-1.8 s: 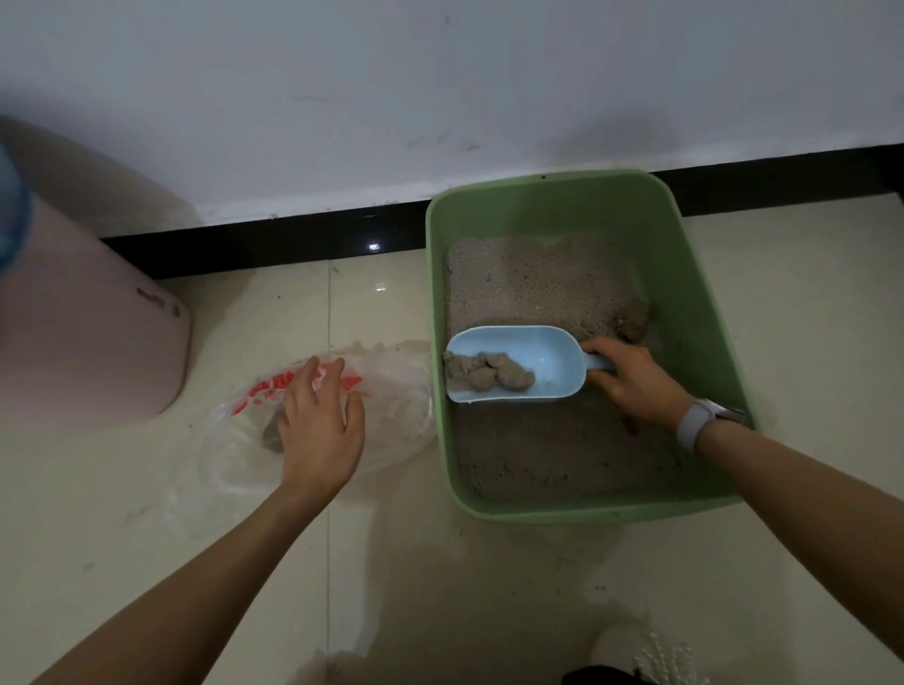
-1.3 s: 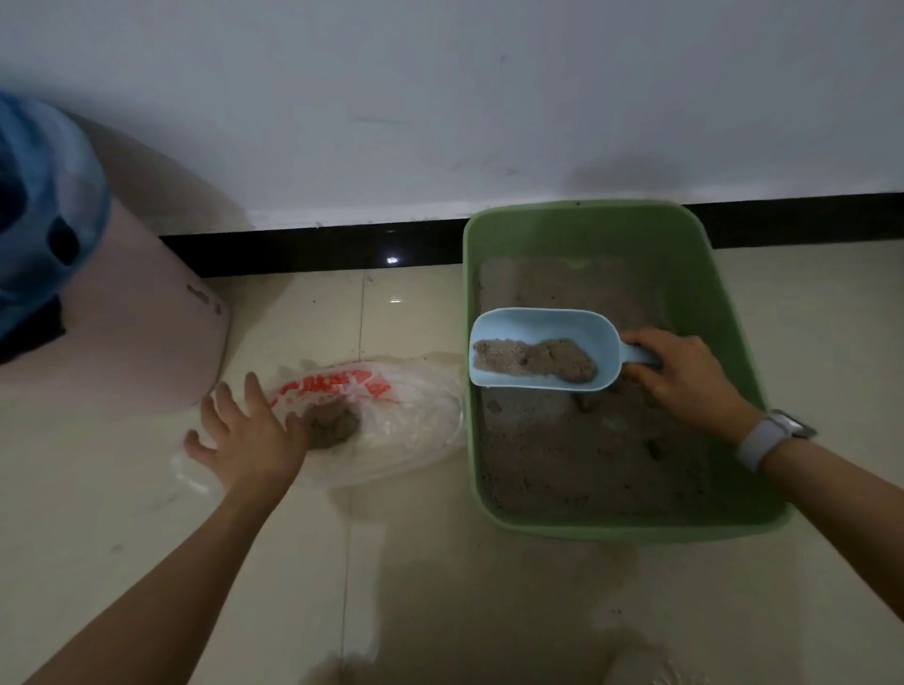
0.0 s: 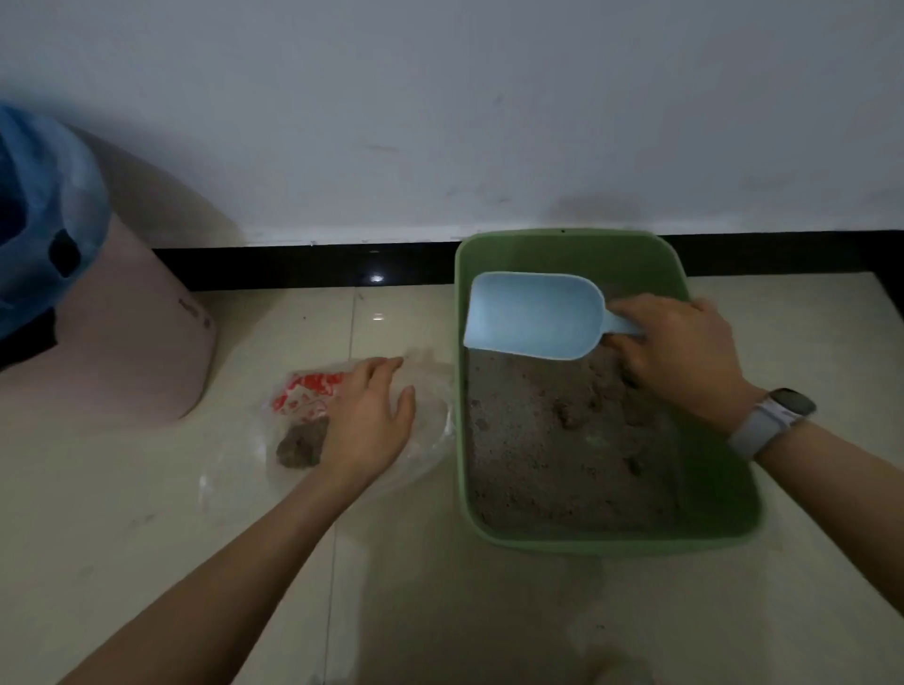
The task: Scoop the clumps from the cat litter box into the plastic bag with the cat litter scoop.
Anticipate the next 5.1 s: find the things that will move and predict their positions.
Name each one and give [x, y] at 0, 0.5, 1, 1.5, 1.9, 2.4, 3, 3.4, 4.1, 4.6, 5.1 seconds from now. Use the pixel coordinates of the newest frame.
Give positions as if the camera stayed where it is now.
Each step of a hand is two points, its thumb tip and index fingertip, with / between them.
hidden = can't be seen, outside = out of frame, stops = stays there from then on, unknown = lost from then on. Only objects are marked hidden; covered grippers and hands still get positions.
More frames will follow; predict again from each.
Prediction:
light blue litter scoop: [544, 316] [656, 414] [619, 410] [618, 404] [633, 397] [611, 412] [564, 394] [547, 392] [547, 437] [543, 420] [546, 404]
left hand: [408, 382]/[395, 350] [496, 397]/[458, 345] [489, 398]/[454, 352] [480, 397]/[453, 355] [476, 394]/[453, 354] [477, 394]/[453, 354] [479, 394]/[453, 354] [478, 393]/[454, 355] [478, 393]/[454, 355] [465, 393]/[451, 358] [462, 412]/[444, 378]
right hand: [606, 334]/[606, 315] [719, 404]/[703, 393] [674, 415]/[667, 402] [682, 429]/[677, 412] [694, 423]/[694, 408] [679, 422]/[666, 404] [625, 388]/[612, 368] [608, 376]/[590, 360] [606, 425]/[588, 404] [600, 435]/[591, 412] [606, 413]/[597, 393]

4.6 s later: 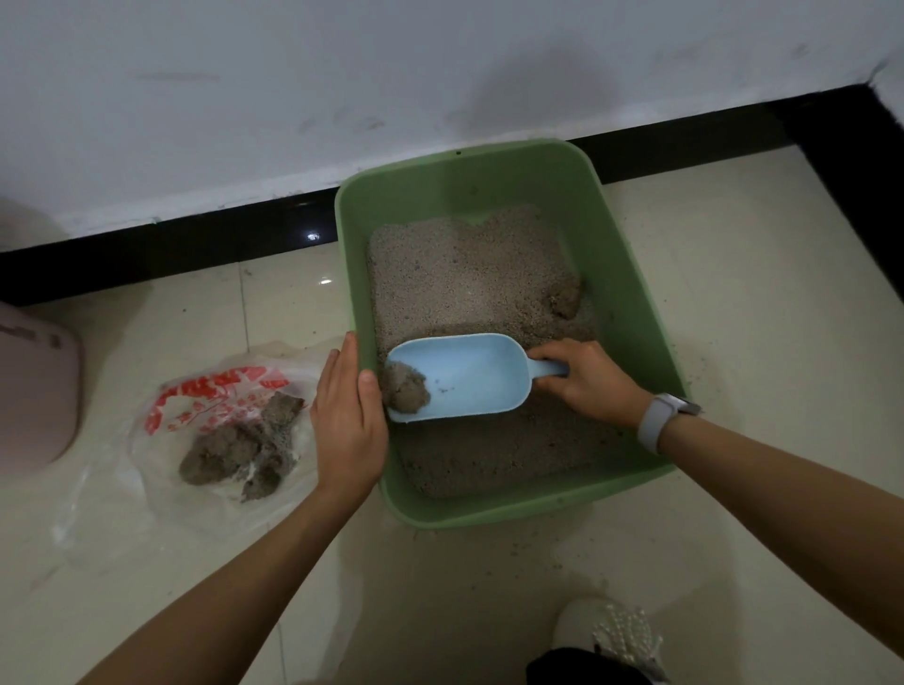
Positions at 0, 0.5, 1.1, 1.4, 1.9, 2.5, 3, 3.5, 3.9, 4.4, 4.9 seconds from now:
light blue litter scoop: [469, 376] [469, 359] [491, 381] [483, 404] [475, 376] [273, 397] [348, 295] [566, 241] [578, 293] [579, 350] [599, 356]
oval litter clump: [565, 298] [565, 298] [565, 298] [565, 298] [565, 298] [565, 298] [563, 293] [561, 288] [533, 322] [503, 368] [504, 375]
left hand: [365, 371]/[347, 331] [364, 394]/[346, 355] [363, 394]/[351, 356] [363, 394]/[352, 354] [336, 393]/[324, 356] [109, 448]/[101, 445] [209, 381]/[188, 345] [404, 370]/[345, 316] stops
right hand: [529, 380]/[518, 357] [533, 356]/[521, 335] [555, 360]/[539, 343] [544, 387]/[527, 366] [541, 376]/[530, 352] [314, 351]/[316, 346] [412, 285]/[419, 267] [593, 211]/[609, 215] [620, 248]/[631, 255] [650, 336]/[635, 319] [650, 320]/[636, 316]

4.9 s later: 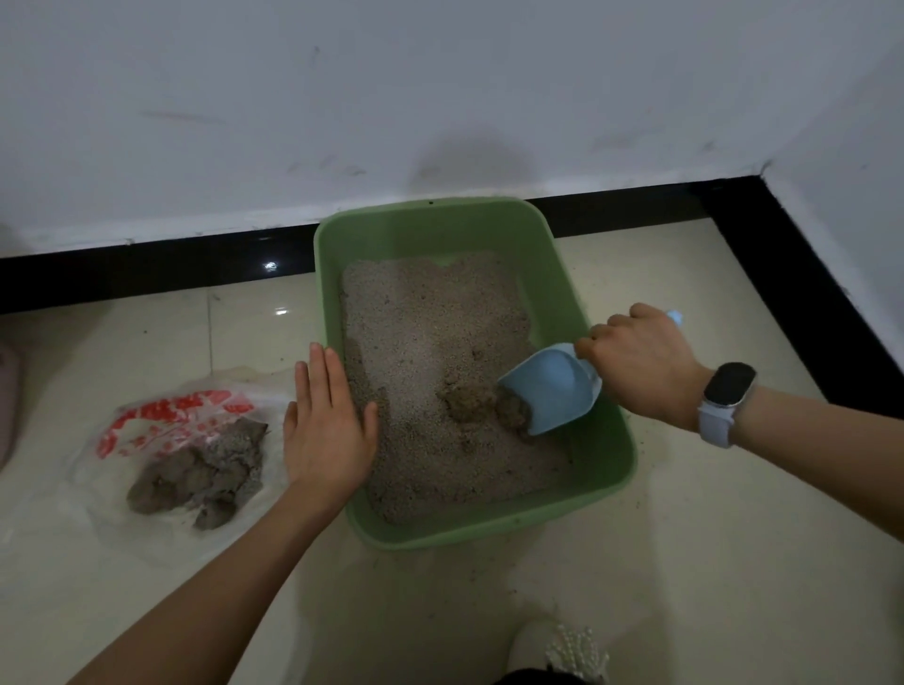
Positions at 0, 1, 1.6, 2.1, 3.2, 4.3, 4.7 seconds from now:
light blue litter scoop: [552, 388] [476, 368] [445, 348] [375, 313] [401, 325] [357, 343] [209, 429]
clear plastic bag with red print: [186, 462] [186, 462] [186, 462] [186, 462] [186, 462] [186, 462] [177, 482]
oval litter clump: [468, 404] [411, 348] [380, 354] [343, 339] [342, 336] [289, 359] [145, 494]
round litter clump: [513, 412] [426, 374] [409, 370] [373, 342] [381, 340] [339, 358] [197, 450]
left hand: [373, 396]/[324, 346] [374, 394]/[324, 345] [365, 392]/[330, 347] [344, 393]/[319, 353] [345, 390]/[318, 352] [133, 441]/[93, 412] [33, 463]/[44, 469]
right hand: [595, 358]/[584, 354] [521, 377]/[521, 366] [493, 328]/[486, 318] [418, 268]/[421, 282] [452, 318]/[456, 304] [415, 350]/[412, 330] [262, 380]/[250, 374]

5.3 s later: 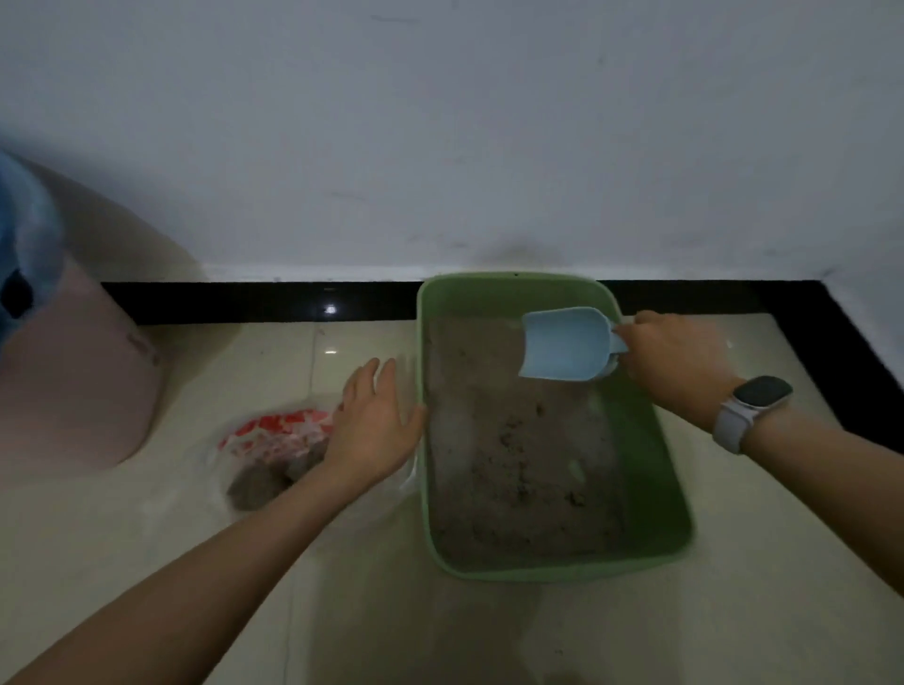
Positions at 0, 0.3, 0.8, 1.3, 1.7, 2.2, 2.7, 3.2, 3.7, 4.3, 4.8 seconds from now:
light blue litter scoop: [571, 345] [612, 393] [601, 402] [604, 423] [589, 431] [557, 425] [515, 421] [501, 416] [497, 408] [495, 408] [496, 377]
left hand: [421, 400]/[388, 352] [484, 418]/[450, 362] [447, 423]/[414, 379] [449, 426]/[416, 381] [450, 425]/[418, 380] [449, 422]/[418, 379] [423, 413]/[404, 392] [423, 411]/[403, 394] [422, 411]/[401, 394] [407, 418]/[397, 399] [414, 424]/[413, 415]
right hand: [616, 343]/[614, 336] [655, 387]/[646, 371] [661, 409]/[643, 397] [664, 436]/[644, 412] [646, 434]/[622, 416] [613, 430]/[590, 414] [566, 421]/[545, 396] [553, 421]/[537, 393] [548, 399]/[530, 384] [544, 404]/[532, 389] [548, 399]/[541, 383]

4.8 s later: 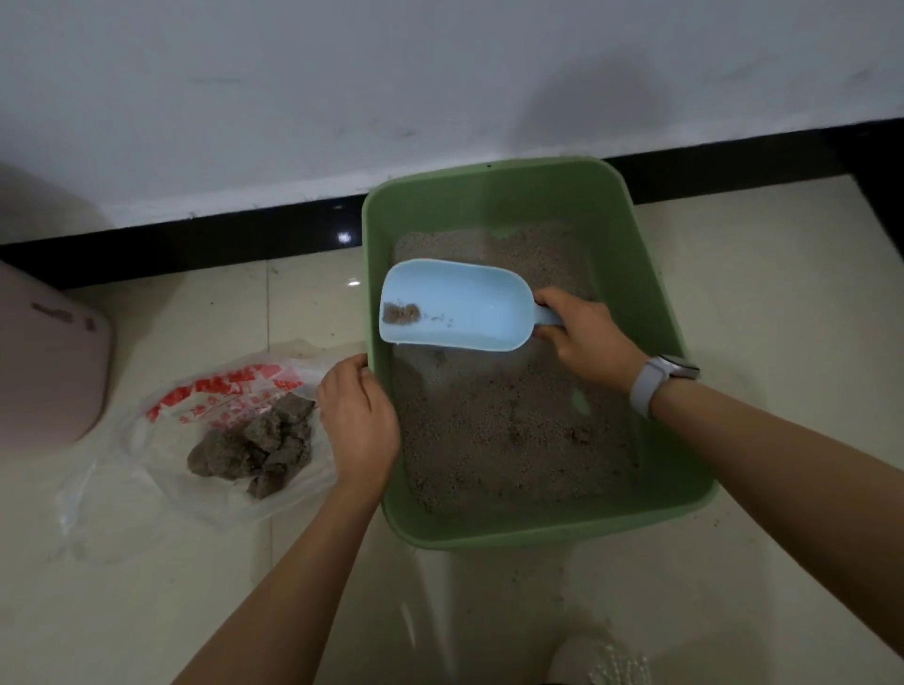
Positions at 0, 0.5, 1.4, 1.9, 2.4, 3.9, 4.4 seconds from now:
light blue litter scoop: [466, 305] [513, 317] [488, 304] [292, 385] [432, 281] [626, 426] [610, 404]
clear plastic bag with red print: [237, 435] [237, 435] [237, 435] [266, 438] [237, 433] stops
left hand: [360, 375]/[368, 361] [364, 370]/[365, 357] [358, 354]/[362, 344] [152, 382]/[149, 359] [290, 385]/[276, 344] [444, 431]/[423, 378] [424, 421]/[389, 362]
right hand: [532, 325]/[523, 306] [580, 298]/[562, 277] [553, 317]/[543, 296] [365, 342]/[344, 339] [528, 298]/[512, 269] [716, 418]/[683, 404] [698, 396]/[669, 376]

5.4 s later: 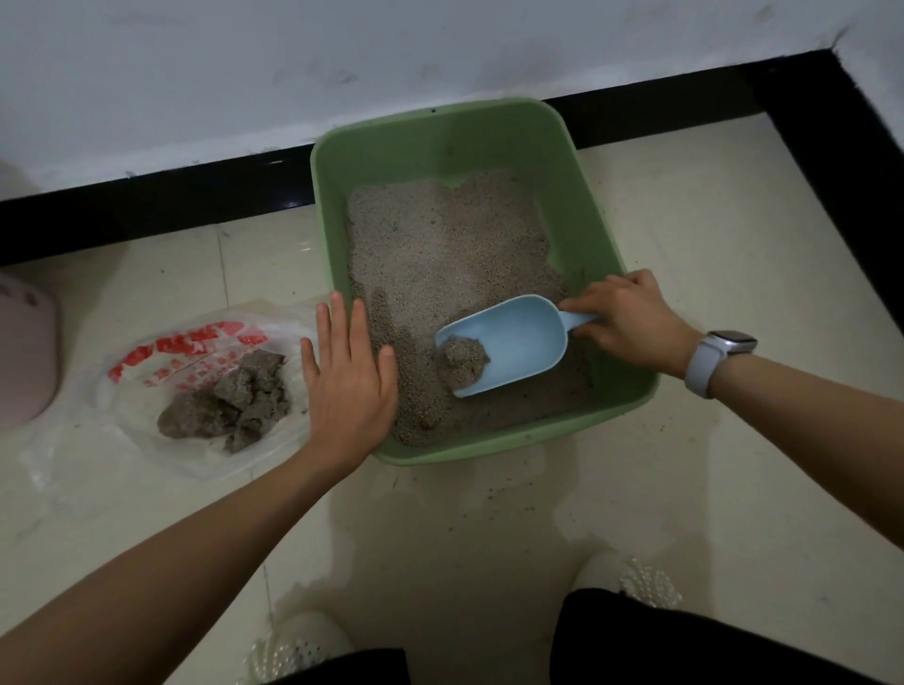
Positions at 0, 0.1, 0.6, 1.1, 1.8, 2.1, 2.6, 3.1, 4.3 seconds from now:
light blue litter scoop: [510, 342] [495, 358] [428, 360] [420, 368] [448, 364] [448, 358] [476, 352] [459, 380] [426, 345]
left hand: [384, 344]/[352, 299] [382, 343]/[354, 296] [323, 339]/[299, 312] [317, 336]/[302, 308] [340, 346]/[343, 314] [324, 343]/[329, 317] [345, 348]/[333, 319] [343, 350]/[333, 318] [334, 351]/[335, 315]
right hand: [571, 319]/[546, 304] [557, 328]/[532, 309] [488, 312]/[470, 314] [516, 372]/[500, 365] [514, 351]/[496, 332] [511, 355]/[497, 331] [535, 314]/[520, 302] [518, 335]/[502, 327] [490, 321]/[479, 308]

